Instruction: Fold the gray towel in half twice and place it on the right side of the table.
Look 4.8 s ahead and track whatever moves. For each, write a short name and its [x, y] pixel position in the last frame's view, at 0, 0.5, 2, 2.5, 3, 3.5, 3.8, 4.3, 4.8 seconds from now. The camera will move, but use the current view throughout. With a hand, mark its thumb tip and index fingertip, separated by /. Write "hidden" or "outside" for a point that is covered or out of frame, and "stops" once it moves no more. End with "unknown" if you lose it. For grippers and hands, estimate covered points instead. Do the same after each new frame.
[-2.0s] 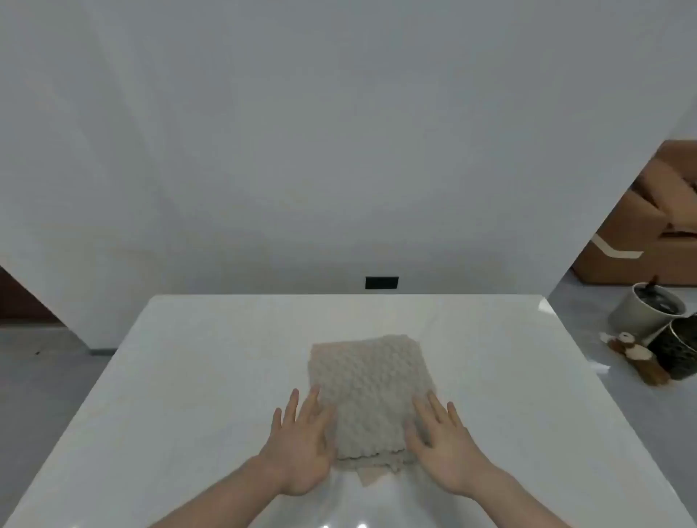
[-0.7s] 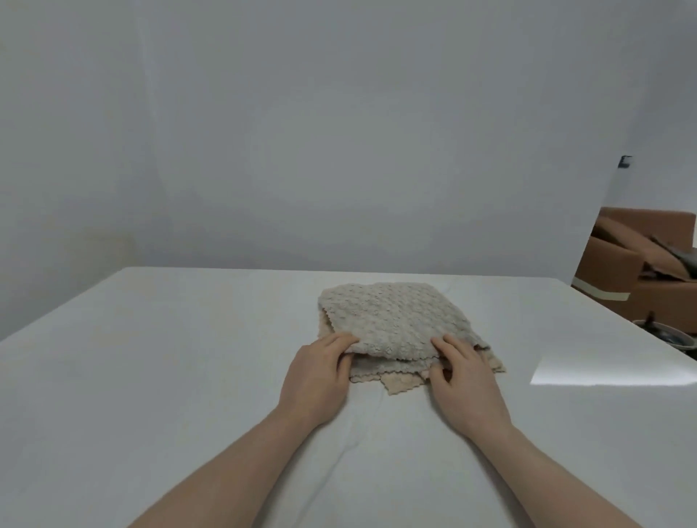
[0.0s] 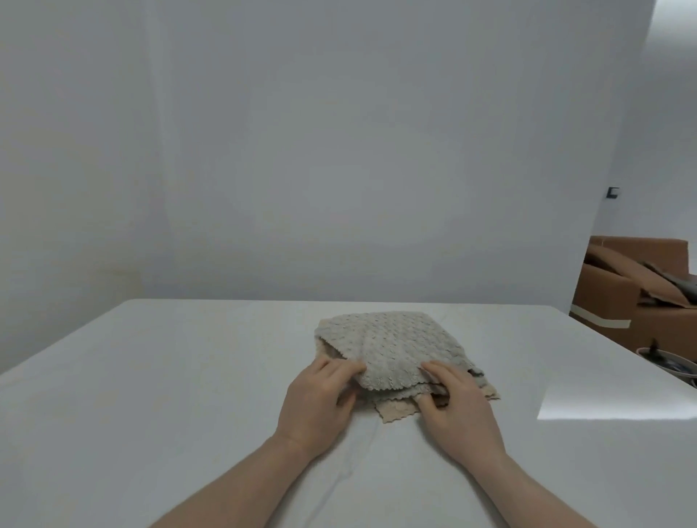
gray towel: [392, 347] [429, 337] [379, 472] [378, 471] outside outside outside outside [401, 490]
left hand: [353, 392]/[363, 369] [401, 287]/[404, 272] [282, 339]/[289, 348] [278, 352]/[287, 365] [255, 445]/[263, 447] outside outside outside/[375, 483] [396, 506]/[384, 442]
right hand: [424, 397]/[420, 367] [465, 373]/[456, 366] [445, 358]/[435, 358] [452, 373]/[439, 375] [473, 479]/[470, 491] outside outside [451, 521]/[433, 482] [424, 491]/[432, 438]

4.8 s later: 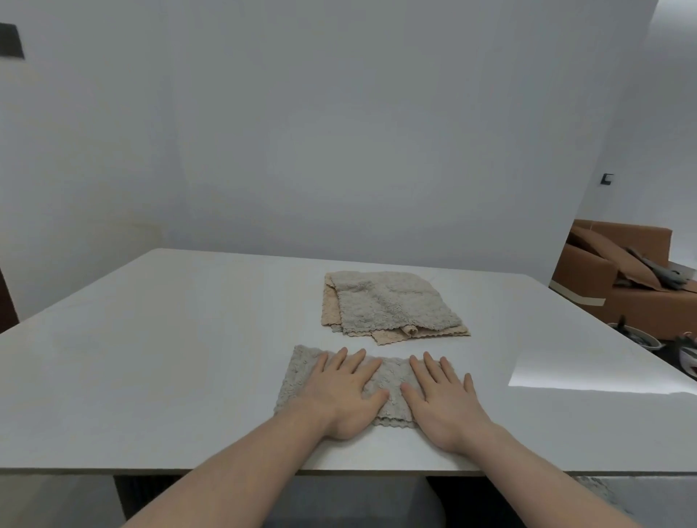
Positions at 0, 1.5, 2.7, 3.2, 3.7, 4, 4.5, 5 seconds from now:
gray towel: [390, 383] [369, 382] [360, 378] [331, 386] [327, 372] [325, 372] [334, 375] [328, 378]
left hand: [386, 386]/[379, 352] [293, 375]/[288, 343] [288, 368]/[288, 343] [286, 363]/[297, 366] [301, 367]/[286, 386] [297, 369]/[282, 371] [322, 373]/[318, 340] [305, 382]/[298, 348]
right hand: [406, 381]/[415, 352] [428, 389]/[461, 375] [399, 325]/[405, 322] [318, 353]/[322, 341] [349, 365]/[355, 336] [345, 378]/[358, 347] [343, 381]/[359, 347] [347, 383]/[363, 351]

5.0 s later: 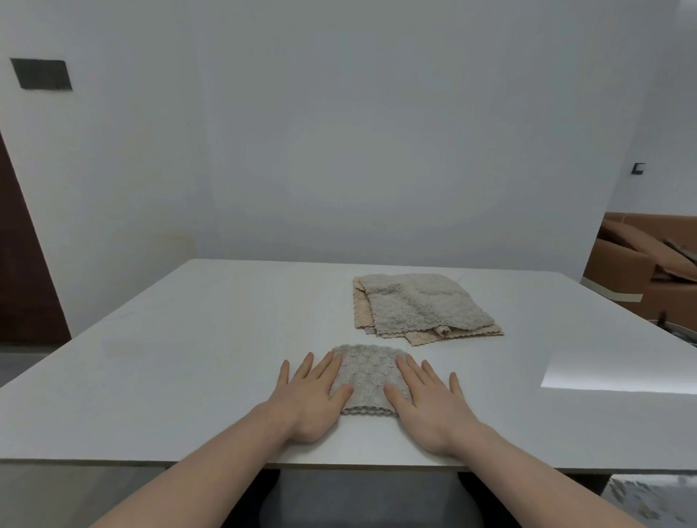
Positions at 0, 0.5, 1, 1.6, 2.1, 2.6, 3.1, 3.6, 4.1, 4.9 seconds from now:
gray towel: [369, 378] [370, 378] [360, 375] [369, 377] [369, 376] [383, 374] [556, 299] [613, 250] [620, 247] [671, 260]
left hand: [348, 382]/[338, 350] [334, 392]/[330, 360] [334, 390]/[328, 356] [330, 384]/[329, 362] [340, 388]/[330, 369] [354, 395]/[353, 386] [519, 301]/[498, 299] [611, 258]/[575, 250] [615, 251]/[593, 242] [675, 263]/[643, 257]
right hand: [389, 382]/[400, 352] [403, 400]/[410, 367] [377, 381]/[390, 349] [388, 391]/[400, 365] [387, 397]/[396, 363] [409, 381]/[420, 353] [612, 309]/[577, 273] [647, 257]/[610, 230] [647, 252]/[613, 233] [678, 255]/[642, 245]

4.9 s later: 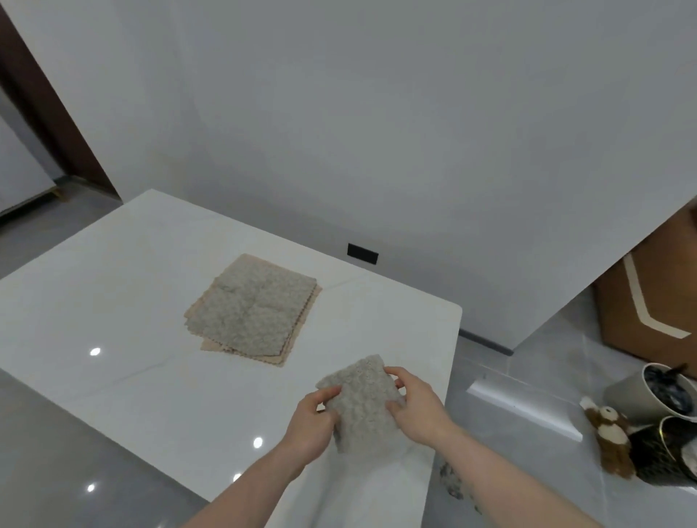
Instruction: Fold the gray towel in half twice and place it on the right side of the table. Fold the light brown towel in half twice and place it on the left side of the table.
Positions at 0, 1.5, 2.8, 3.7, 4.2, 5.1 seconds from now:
gray towel: [363, 403] [415, 325] [415, 330] stops
left hand: [332, 414]/[343, 388] [416, 338]/[402, 316] [286, 397]/[285, 357] [194, 416]/[206, 369] [109, 411]/[137, 363] [121, 345]/[152, 312]
right hand: [388, 399]/[382, 369] [426, 332]/[419, 310] [376, 388]/[370, 348] [291, 426]/[304, 382] [217, 449]/[249, 413] [184, 375]/[218, 355]

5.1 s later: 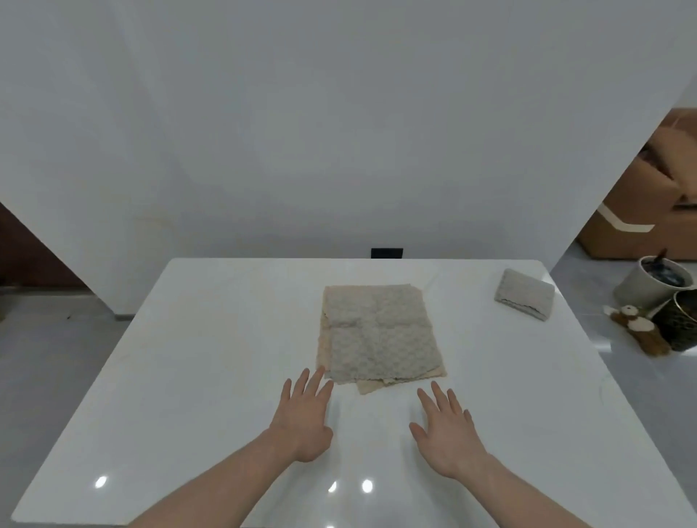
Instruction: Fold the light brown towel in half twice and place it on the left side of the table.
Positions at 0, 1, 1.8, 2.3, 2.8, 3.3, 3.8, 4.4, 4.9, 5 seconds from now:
gray towel: [380, 331] [380, 331] [379, 338] [374, 342] [372, 367] [359, 405] [332, 458] [348, 430] [353, 407] [350, 410]
left hand: [326, 422]/[329, 373] [347, 373]/[351, 356] [335, 377]/[342, 378] [327, 379]/[333, 377] [318, 409]/[328, 405] [299, 452]/[305, 451] [242, 478]/[242, 470] [284, 401]/[285, 406] [291, 380]/[294, 385] [289, 384]/[293, 390]
right hand: [415, 419]/[423, 385] [400, 380]/[407, 355] [409, 384]/[404, 370] [415, 388]/[409, 382] [412, 415]/[402, 408] [402, 460]/[396, 461] [403, 483]/[399, 476] [396, 412]/[391, 409] [397, 384]/[391, 379] [392, 391]/[386, 387]

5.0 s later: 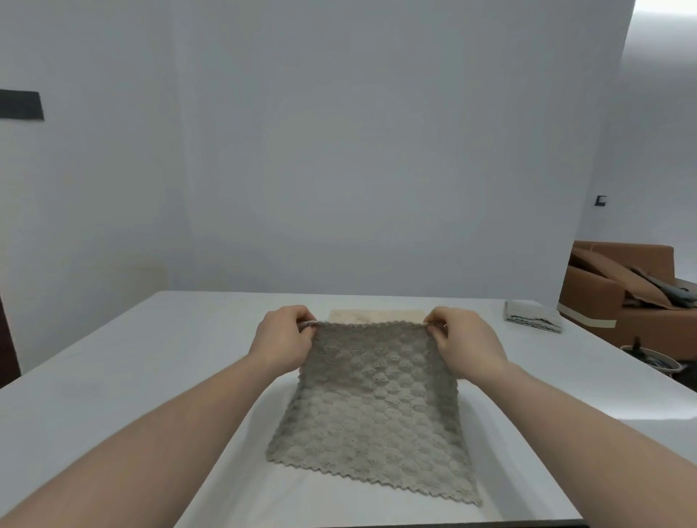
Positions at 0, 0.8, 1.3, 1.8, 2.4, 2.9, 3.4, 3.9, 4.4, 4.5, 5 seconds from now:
gray towel: [375, 405] [371, 438] [373, 437] [374, 443] [381, 433] [363, 433] [369, 436] [380, 437] [387, 439] [387, 435] [355, 434]
left hand: [311, 323]/[315, 331] [297, 423]/[296, 427] [296, 446]/[293, 453] [295, 463]/[284, 463] [378, 439]/[370, 397] [328, 418]/[313, 383] [325, 432]/[307, 389] [325, 429]/[307, 388] [316, 420]/[309, 392] [316, 418]/[308, 391] [291, 410]/[299, 390]
right hand: [433, 325]/[425, 326] [444, 441]/[439, 443] [451, 467]/[438, 467] [452, 489]/[433, 490] [396, 431]/[409, 403] [401, 424]/[413, 391] [414, 431]/[433, 396] [437, 417]/[458, 393] [457, 430]/[467, 423] [455, 416]/[463, 406] [370, 371]/[373, 364]

